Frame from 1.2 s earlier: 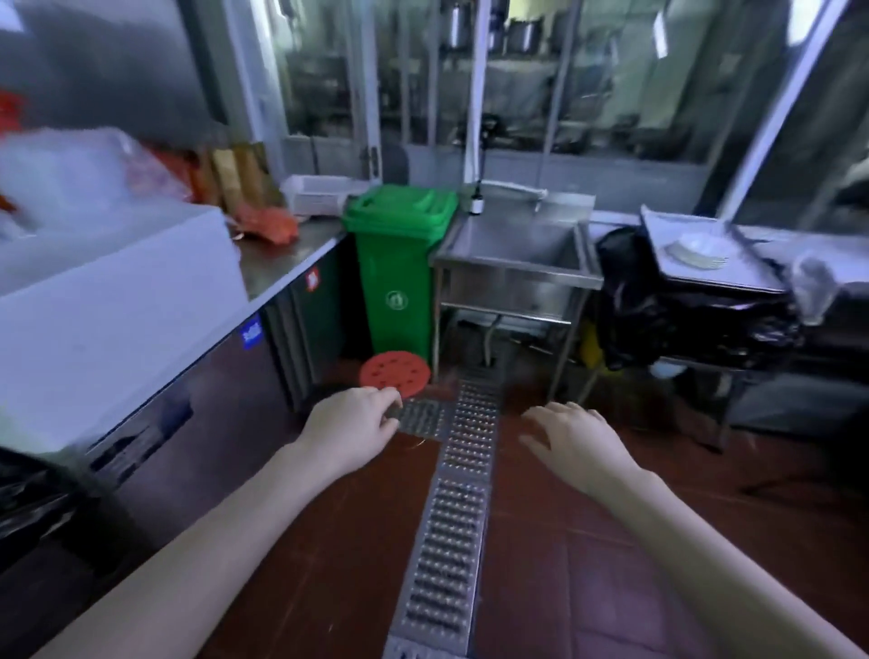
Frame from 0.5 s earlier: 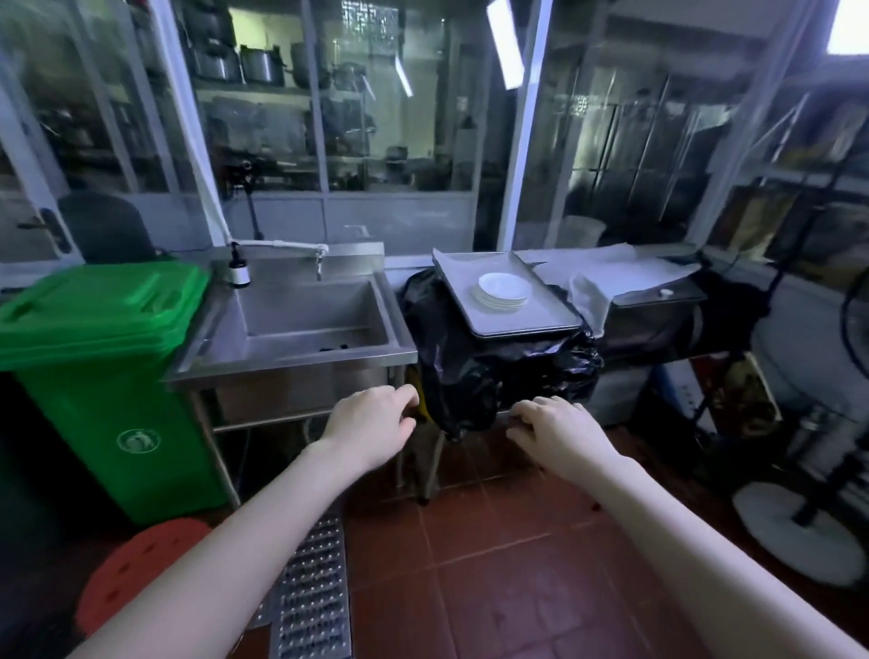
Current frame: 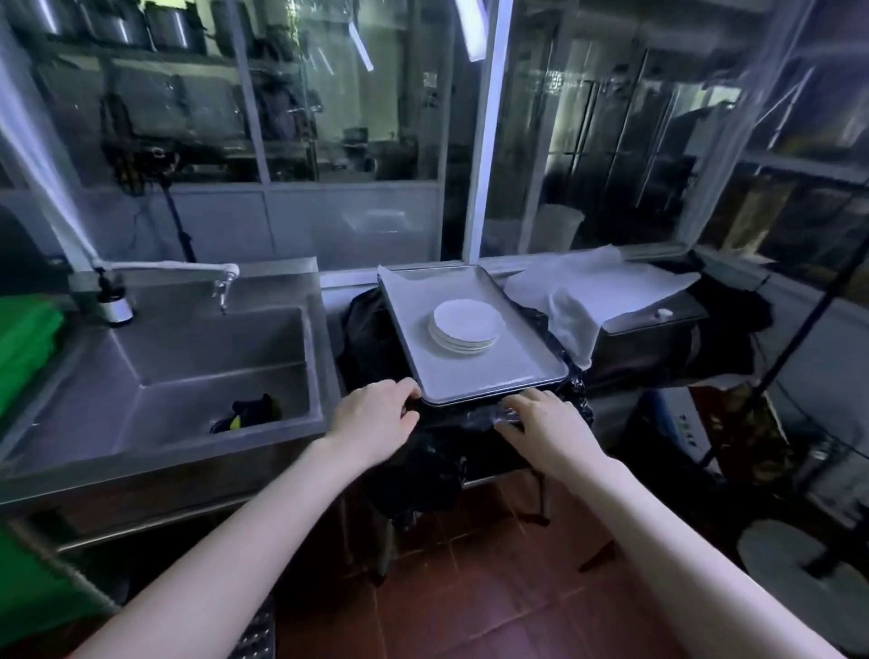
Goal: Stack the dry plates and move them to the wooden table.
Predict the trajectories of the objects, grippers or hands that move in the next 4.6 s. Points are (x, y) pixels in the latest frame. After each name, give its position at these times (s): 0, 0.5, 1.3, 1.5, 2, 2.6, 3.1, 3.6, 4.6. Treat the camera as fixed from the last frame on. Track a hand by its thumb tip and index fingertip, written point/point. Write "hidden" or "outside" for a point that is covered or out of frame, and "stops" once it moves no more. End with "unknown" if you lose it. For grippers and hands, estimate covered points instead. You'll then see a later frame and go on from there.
stack of small white plates: (466, 325) (466, 325) (463, 337) (463, 334) (466, 331) (494, 336) (621, 461) hidden hidden
left hand: (414, 404)/(418, 388) (440, 325)/(440, 316) (451, 327)/(431, 320) (454, 318)/(440, 316) (456, 319)/(440, 317) (481, 320)/(469, 312) (615, 417)/(621, 412) unknown
right hand: (496, 422)/(502, 405) (485, 329)/(490, 315) (479, 318)/(494, 311) (478, 320)/(491, 316) (481, 311)/(491, 309) (508, 319)/(528, 302) (654, 460)/(701, 454) unknown

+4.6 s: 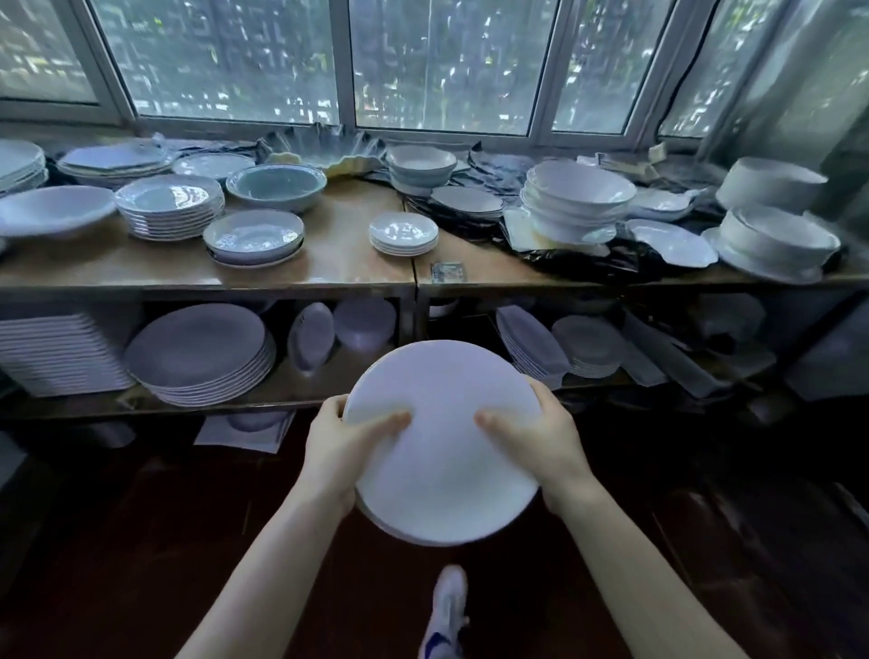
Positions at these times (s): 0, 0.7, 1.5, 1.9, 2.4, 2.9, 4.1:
stack of small white plates: (443, 442) (425, 241) (400, 218) (402, 219) (402, 223) stops
left hand: (410, 417)/(374, 399) (407, 230)/(385, 232) (387, 208)/(371, 217) (389, 207)/(375, 216) (389, 216)/(374, 217) (389, 215)/(375, 219) (387, 209)/(367, 213)
right hand: (479, 418)/(498, 384) (443, 221)/(455, 212) (412, 208)/(425, 203) (415, 212)/(428, 208) (418, 212)/(430, 210) (416, 212)/(426, 201) (419, 210)/(428, 211)

